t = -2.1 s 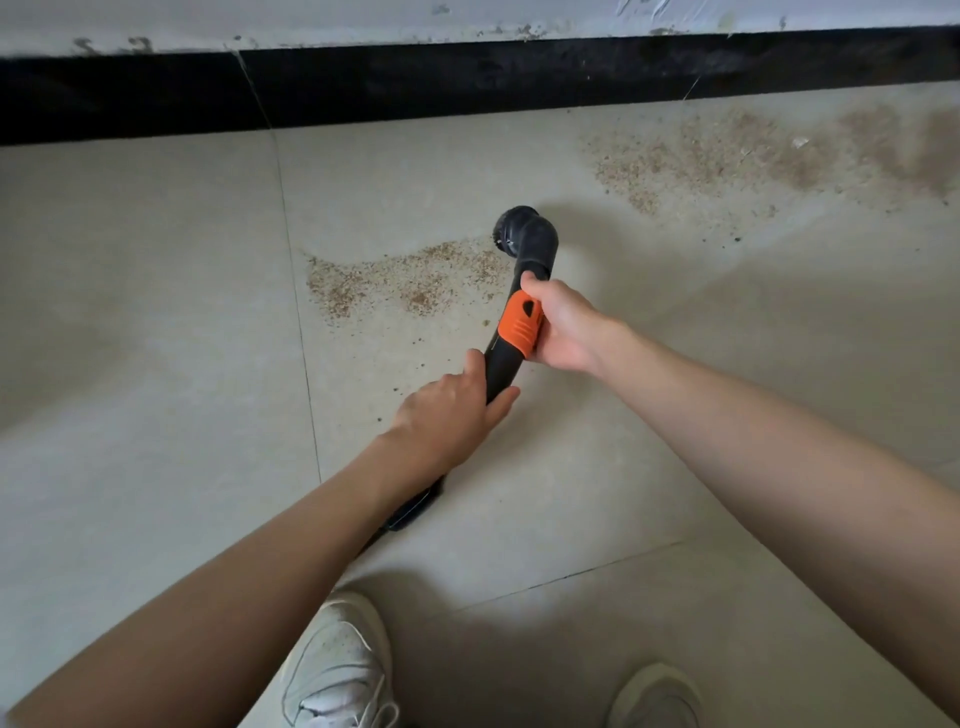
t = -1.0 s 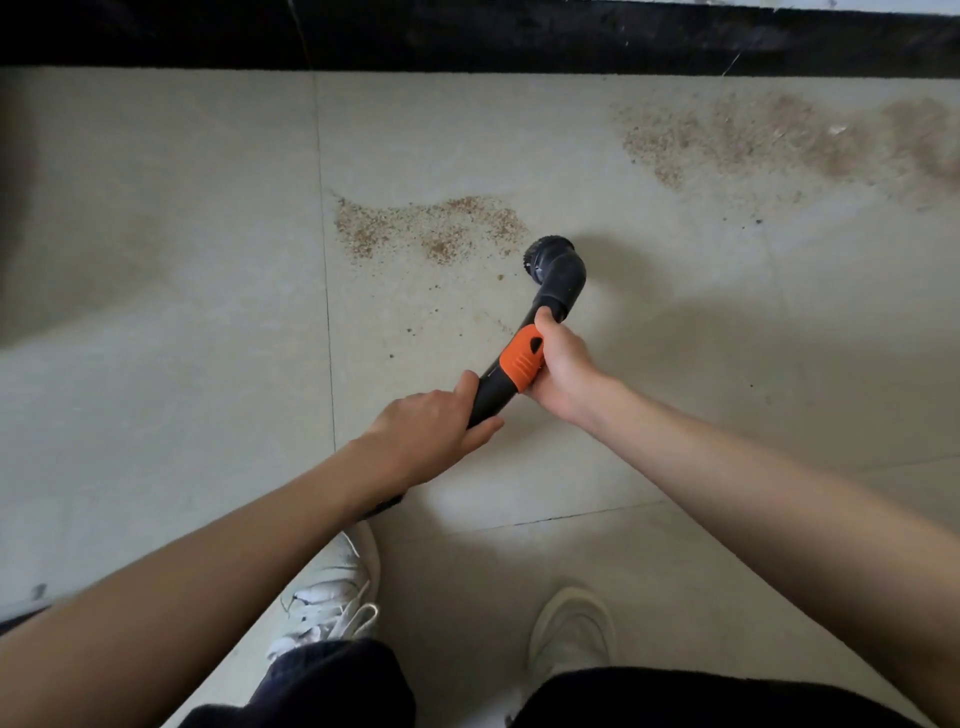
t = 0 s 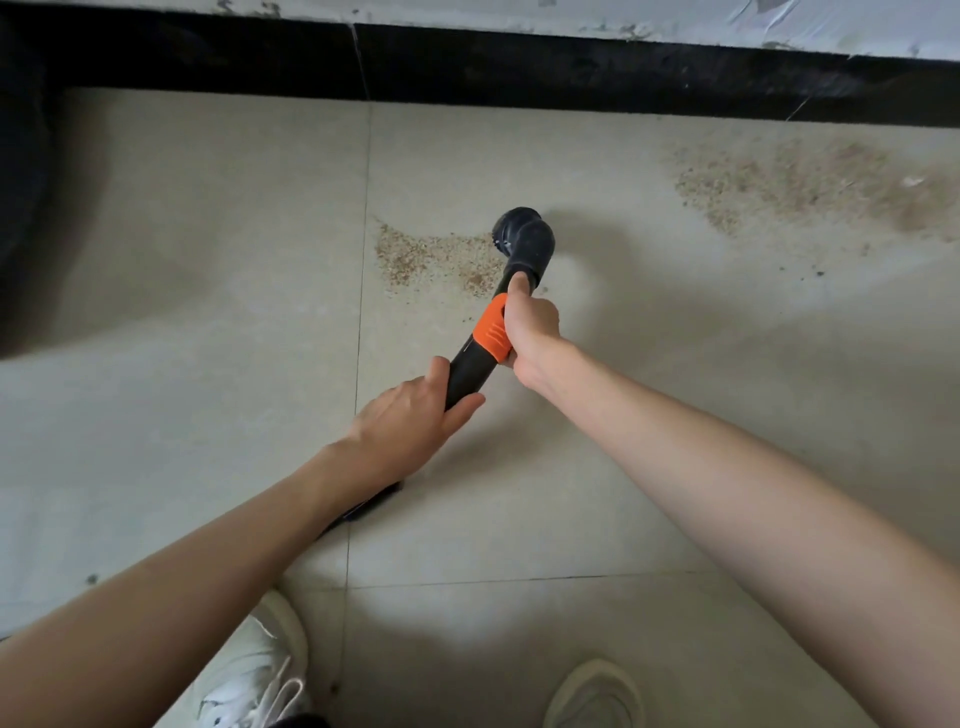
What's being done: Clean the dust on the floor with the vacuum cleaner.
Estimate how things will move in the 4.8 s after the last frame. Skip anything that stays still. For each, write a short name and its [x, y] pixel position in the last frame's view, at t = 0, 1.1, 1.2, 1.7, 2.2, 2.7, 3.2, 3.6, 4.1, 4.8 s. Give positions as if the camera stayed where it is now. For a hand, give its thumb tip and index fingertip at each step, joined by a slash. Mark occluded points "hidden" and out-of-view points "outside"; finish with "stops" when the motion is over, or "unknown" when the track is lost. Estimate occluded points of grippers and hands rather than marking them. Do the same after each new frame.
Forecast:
left hand: [479, 391]/[444, 382] [441, 557]/[415, 526] [428, 555]/[403, 524] [454, 474]/[425, 449] [434, 369]/[402, 360] [479, 515]/[454, 486] [384, 534]/[365, 507] [374, 500]/[359, 469] [413, 417]/[394, 395] [399, 413]/[378, 393]
right hand: [519, 277]/[504, 304] [533, 437]/[507, 455] [517, 433]/[490, 453] [526, 363]/[505, 385] [475, 258]/[465, 285] [568, 409]/[545, 433] [474, 418]/[461, 436] [435, 401]/[436, 421] [471, 324]/[472, 338] [453, 313]/[450, 331]

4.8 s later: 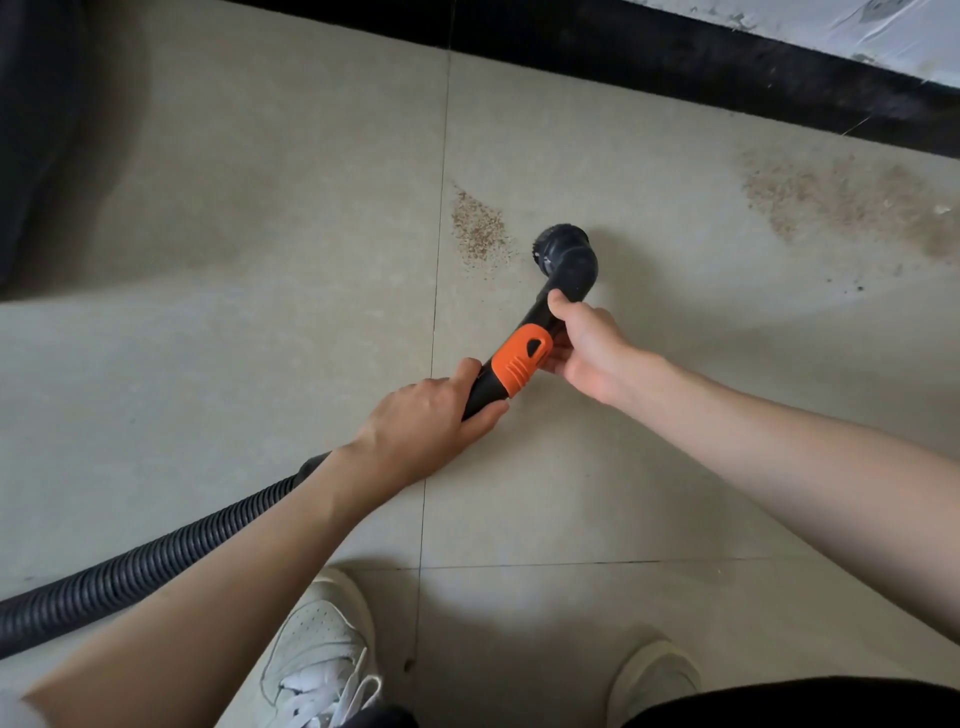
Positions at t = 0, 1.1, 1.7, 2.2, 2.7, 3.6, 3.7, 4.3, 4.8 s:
left hand: [505, 398]/[473, 374] [436, 339]/[406, 331] [458, 338]/[428, 329] [481, 485]/[454, 455] [453, 529]/[438, 480] [425, 447]/[396, 442] [427, 420]/[396, 421] [415, 312]/[382, 325] [507, 443]/[466, 440]
right hand: [545, 296]/[541, 314] [465, 237]/[468, 255] [496, 240]/[496, 258] [529, 386]/[527, 400] [493, 436]/[495, 438] [441, 378]/[446, 387] [442, 350]/[447, 360] [427, 246]/[436, 265] [543, 308]/[551, 322]

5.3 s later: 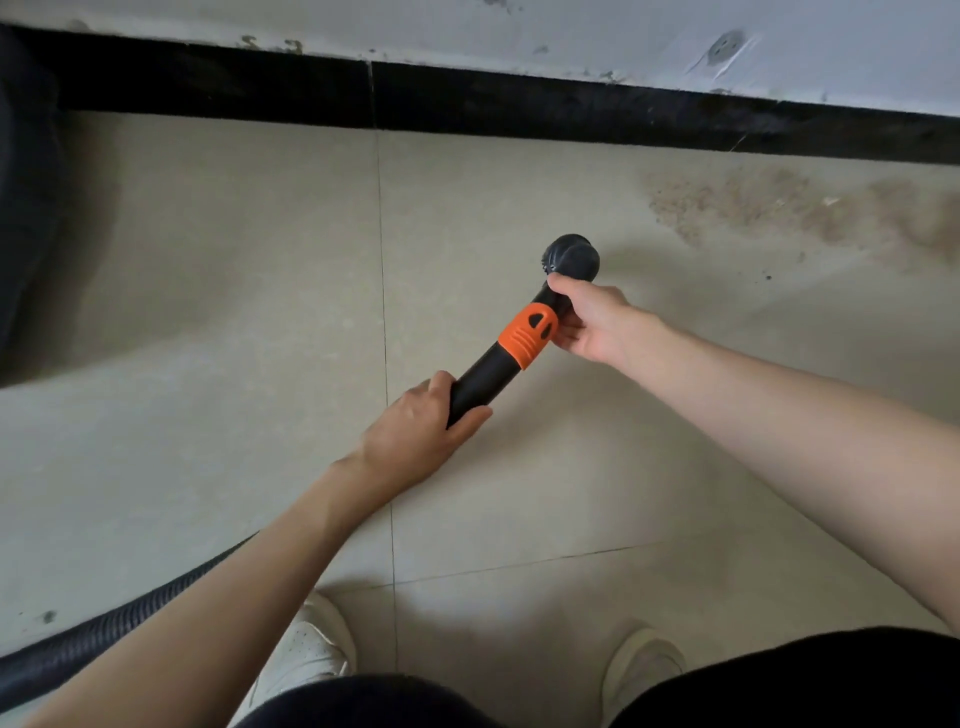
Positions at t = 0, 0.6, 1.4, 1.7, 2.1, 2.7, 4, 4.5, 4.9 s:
left hand: [485, 401]/[453, 397] [643, 152]/[618, 185] [725, 186]/[703, 210] [654, 200]/[641, 224] [659, 229]/[638, 255] [704, 219]/[676, 247] [722, 210]/[682, 233] [770, 220]/[726, 240] [842, 222]/[794, 238]
right hand: [540, 284]/[549, 295] [590, 315]/[572, 300] [761, 301]/[759, 270] [705, 294]/[714, 272] [710, 303]/[712, 285] [748, 311]/[744, 287] [775, 316]/[776, 295] [806, 327]/[804, 305] [859, 317]/[859, 302]

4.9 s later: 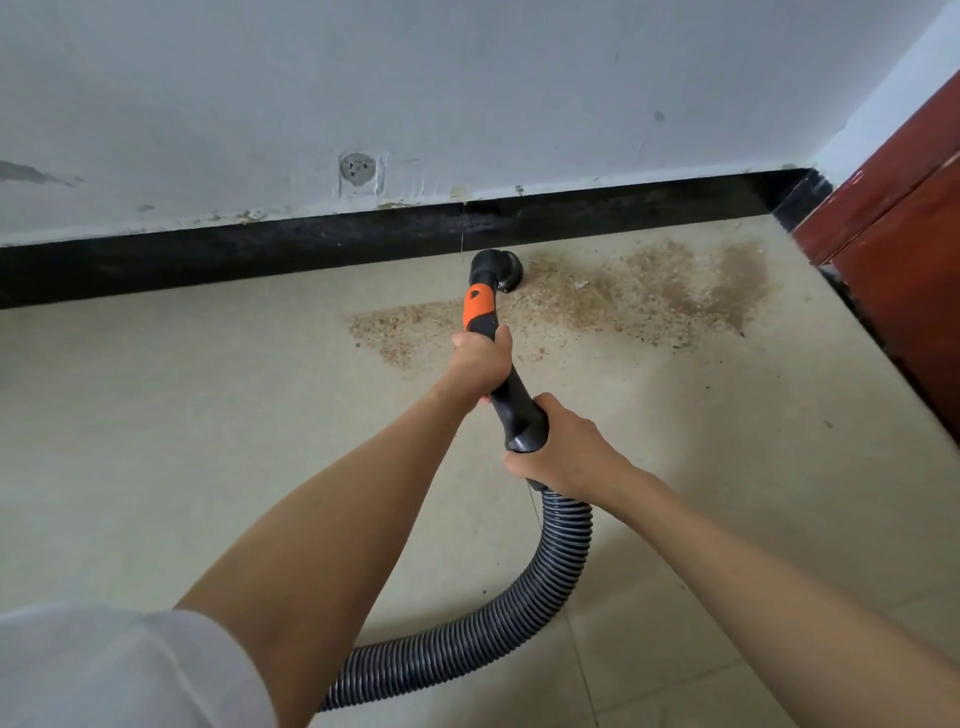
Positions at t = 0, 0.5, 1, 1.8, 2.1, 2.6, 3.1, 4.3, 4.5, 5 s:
left hand: [501, 329]/[474, 349] [437, 317]/[416, 339] [329, 372]/[321, 396] [502, 353]/[489, 374] [456, 334]/[441, 354] [333, 395]/[327, 416] [432, 401]/[420, 419] [316, 397]/[305, 416] [350, 421]/[341, 438] [488, 397]/[469, 414]
right hand: [506, 452]/[519, 427] [446, 447]/[459, 417] [366, 520]/[374, 478] [497, 492]/[518, 461] [449, 474]/[469, 441] [358, 555]/[371, 503] [443, 561]/[461, 513] [353, 599]/[373, 539] [380, 633]/[401, 569] [497, 593]/[520, 556]

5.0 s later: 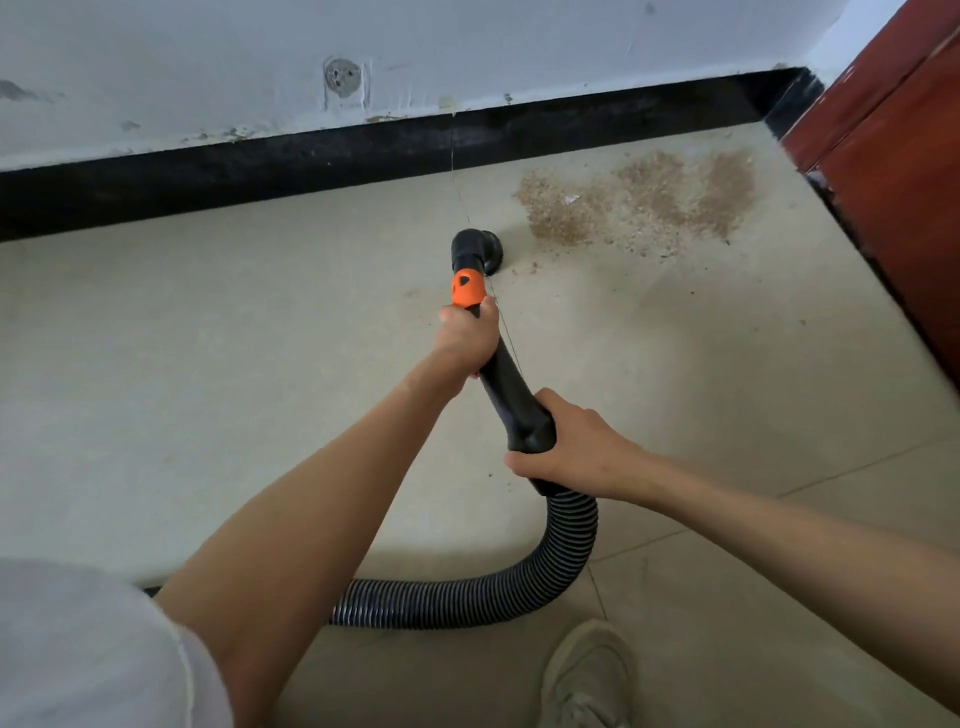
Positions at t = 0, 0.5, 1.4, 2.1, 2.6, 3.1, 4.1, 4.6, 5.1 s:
left hand: [487, 297]/[469, 318] [378, 299]/[364, 318] [511, 313]/[490, 330] [395, 363]/[386, 390] [426, 369]/[402, 388] [437, 409]/[415, 426] [432, 350]/[408, 348] [393, 334]/[385, 313] [359, 436]/[357, 408]
right hand: [503, 456]/[522, 427] [416, 466]/[429, 423] [491, 384]/[506, 402] [394, 452]/[427, 457] [414, 482]/[441, 491] [492, 399]/[488, 405] [480, 295]/[449, 274] [506, 329]/[489, 302] [505, 405]/[491, 375]

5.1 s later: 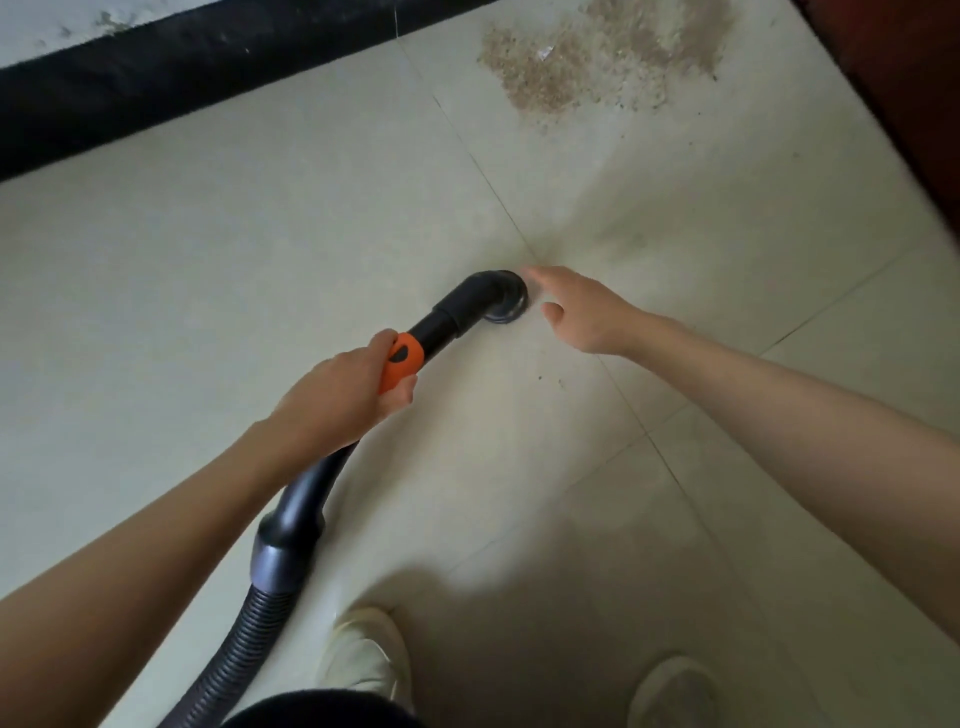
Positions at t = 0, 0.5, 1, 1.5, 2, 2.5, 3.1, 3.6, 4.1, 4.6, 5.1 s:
left hand: [414, 374]/[398, 346] [471, 459]/[457, 420] [395, 327]/[362, 315] [503, 140]/[461, 137] [503, 92]/[467, 109] outside outside [532, 58]/[502, 115] [542, 94]/[536, 120] [608, 49]/[575, 83] [533, 130]/[511, 157]
right hand: [551, 305]/[523, 277] [574, 384]/[535, 381] [512, 379]/[485, 331] [454, 400]/[472, 339] [458, 280]/[472, 262] outside [591, 46]/[581, 67] [571, 133]/[586, 148] [577, 156]/[587, 170] [613, 119]/[620, 132] [573, 199]/[573, 201]

